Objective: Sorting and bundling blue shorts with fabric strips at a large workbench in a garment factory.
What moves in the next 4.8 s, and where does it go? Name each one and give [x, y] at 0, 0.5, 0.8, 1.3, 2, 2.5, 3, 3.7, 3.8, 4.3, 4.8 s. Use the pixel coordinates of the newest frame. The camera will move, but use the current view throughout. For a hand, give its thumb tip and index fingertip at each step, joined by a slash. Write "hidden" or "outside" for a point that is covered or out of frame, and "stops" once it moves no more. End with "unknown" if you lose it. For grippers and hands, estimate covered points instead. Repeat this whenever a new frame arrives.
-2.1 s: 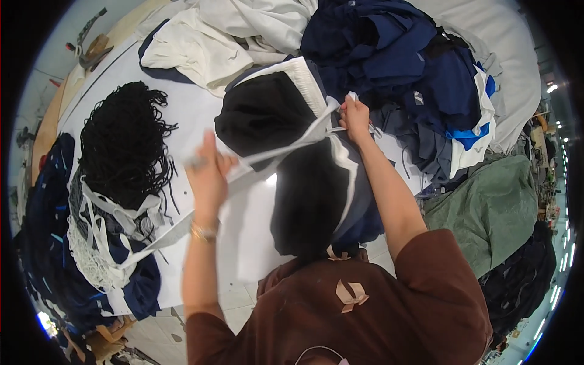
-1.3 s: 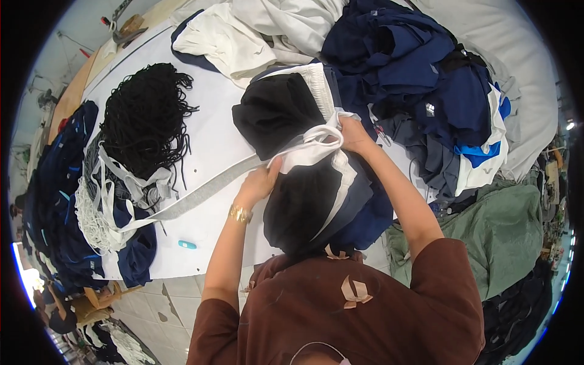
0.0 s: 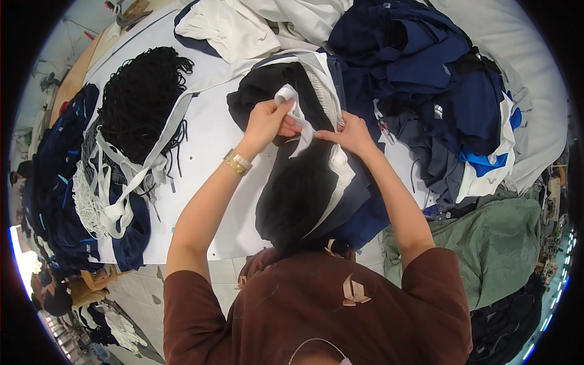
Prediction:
long white fabric strip: [297, 114] [307, 109] [305, 106] [298, 122] [310, 117] [313, 117] [313, 118] [322, 134] [317, 134] [323, 132] [324, 123]
left hand: [295, 104]/[295, 117] [299, 86]/[296, 100] [291, 90]/[281, 90] [297, 129]/[292, 122] [299, 137]/[297, 134] [298, 137]/[301, 131] [301, 139]/[298, 136] [318, 145]/[312, 142] [314, 145]/[311, 141] [325, 144]/[309, 139] [322, 135]/[317, 134]
right hand: [319, 137]/[334, 124] [327, 135]/[327, 129] [328, 138]/[326, 131] [316, 131]/[316, 122] [315, 133]/[310, 124] [319, 131]/[321, 126] [321, 135]/[324, 133] [318, 123]/[323, 130] [316, 123]/[323, 131] [319, 119]/[325, 123] [319, 115]/[331, 119]

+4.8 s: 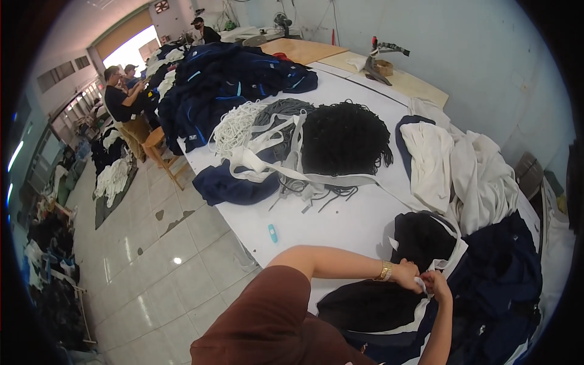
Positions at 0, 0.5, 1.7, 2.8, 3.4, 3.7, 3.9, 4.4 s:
long white fabric strip: [422, 283] [430, 274] [421, 216] [426, 259] [406, 264] [403, 265] [387, 256] [420, 254]
stack of black, white and navy shorts: [401, 297] [401, 297] [402, 296] [403, 290] [404, 282] stops
left hand: [415, 288]/[412, 285] [412, 288]/[416, 279] [423, 288]/[428, 277] [418, 286]/[429, 282] [420, 278]/[424, 278] [411, 280]/[411, 274] [389, 277]/[386, 267] [441, 254]/[423, 284]
right hand: [425, 275]/[428, 284] [425, 273]/[425, 285] [436, 233]/[425, 237] [405, 324]/[402, 318] [427, 281]/[421, 274] [427, 290]/[429, 285] [429, 300]/[433, 296] [439, 301]/[440, 302]

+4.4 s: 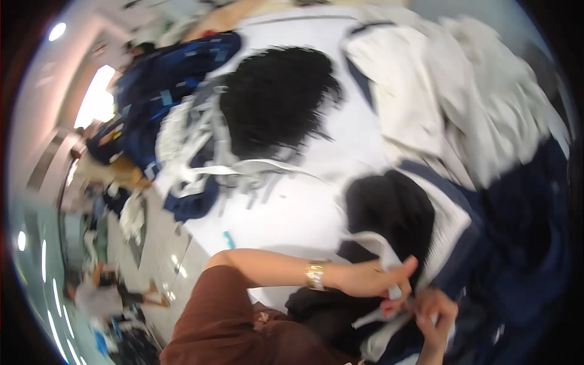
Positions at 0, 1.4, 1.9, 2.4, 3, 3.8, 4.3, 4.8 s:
long white fabric strip: [383, 254] [353, 222] [377, 239] [350, 225] [345, 233] [337, 254] [345, 249] [340, 247]
metal thread snips: hidden hidden hidden [461, 341] [388, 262] [349, 301] [371, 310] [358, 300]
left hand: [413, 262]/[383, 309] [381, 237]/[372, 241] [393, 246]/[394, 251] [359, 237]/[359, 223] [355, 249]/[364, 238] [355, 273]/[359, 257] [358, 277]/[363, 265] [357, 268]/[358, 263]
right hand: [415, 327]/[422, 321] [468, 279]/[466, 281] [458, 307]/[462, 308] [451, 344]/[453, 341] [373, 259]/[382, 252] [351, 300]/[354, 299] [383, 298]/[369, 298] [371, 288]/[345, 292]

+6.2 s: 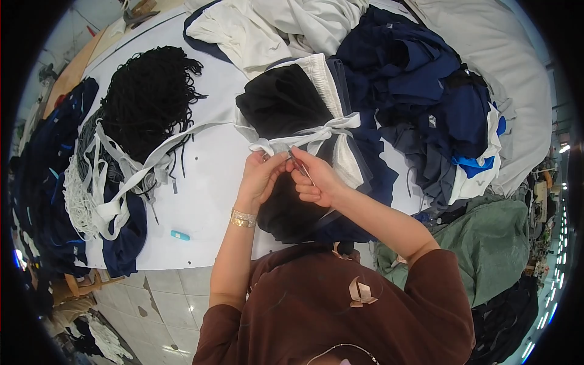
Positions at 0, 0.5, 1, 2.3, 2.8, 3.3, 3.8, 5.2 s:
long white fabric strip: [261, 146] [258, 146] [257, 147] [218, 138] [159, 116] [165, 156] [165, 156] [95, 144]
metal thread snips: [301, 166] [294, 165] [298, 167] [293, 167] [333, 209] [244, 211] hidden [224, 199]
left hand: [284, 153]/[282, 150] [276, 154]/[272, 150] [277, 157]/[272, 152] [221, 155]/[212, 152] [154, 117]/[142, 89] [121, 215]/[119, 216] [135, 211]/[133, 214] [86, 134]/[87, 122]
right hand: [297, 148]/[292, 170] [295, 150]/[291, 171] [297, 151]/[290, 173] [293, 154]/[288, 176] [339, 188]/[324, 206] [243, 213]/[246, 214] [172, 185]/[163, 175] [106, 145]/[108, 132]

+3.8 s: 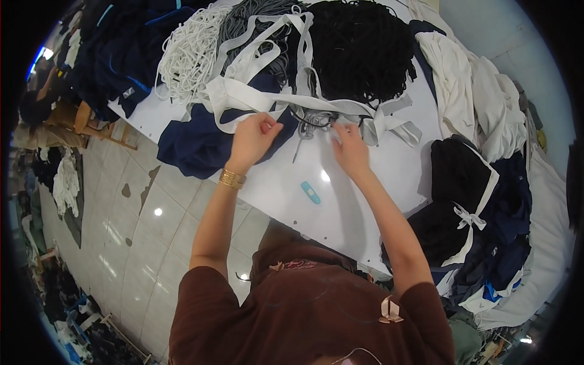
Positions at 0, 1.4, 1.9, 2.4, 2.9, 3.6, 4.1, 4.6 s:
long white fabric strip: [319, 105] [303, 30] [401, 79] [378, 110] stops
dark navy drawstring: hidden hidden hidden [282, 2] outside [361, 11] [474, 37] outside
left hand: [279, 128]/[271, 128] [340, 17]/[338, 7] [295, 63]/[293, 59] [282, 4]/[279, 8] outside [309, 47]/[308, 46] [327, 120]/[327, 95] outside/[359, 355]
right hand: [334, 141]/[335, 126] [318, 43]/[325, 35] [523, 67]/[522, 59] [394, 53]/[391, 45] [304, 11]/[299, 3] unknown

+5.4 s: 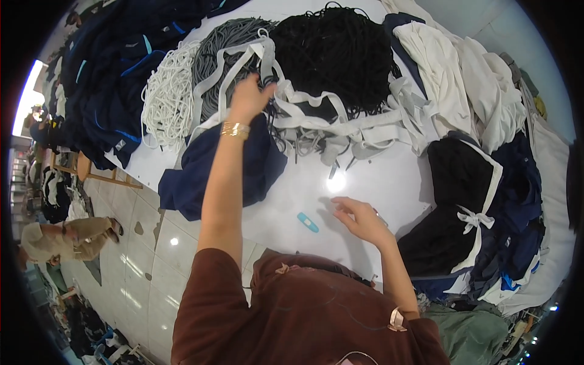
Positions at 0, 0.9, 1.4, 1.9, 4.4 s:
tangled navy drawstrings: [269, 96] [292, 106] [249, 9] [260, 25] hidden
left hand: [280, 92]/[266, 87] [268, 63]/[266, 61] outside unknown
right hand: [339, 214]/[337, 201] [340, 202]/[339, 193] [318, 89]/[325, 42] outside unknown

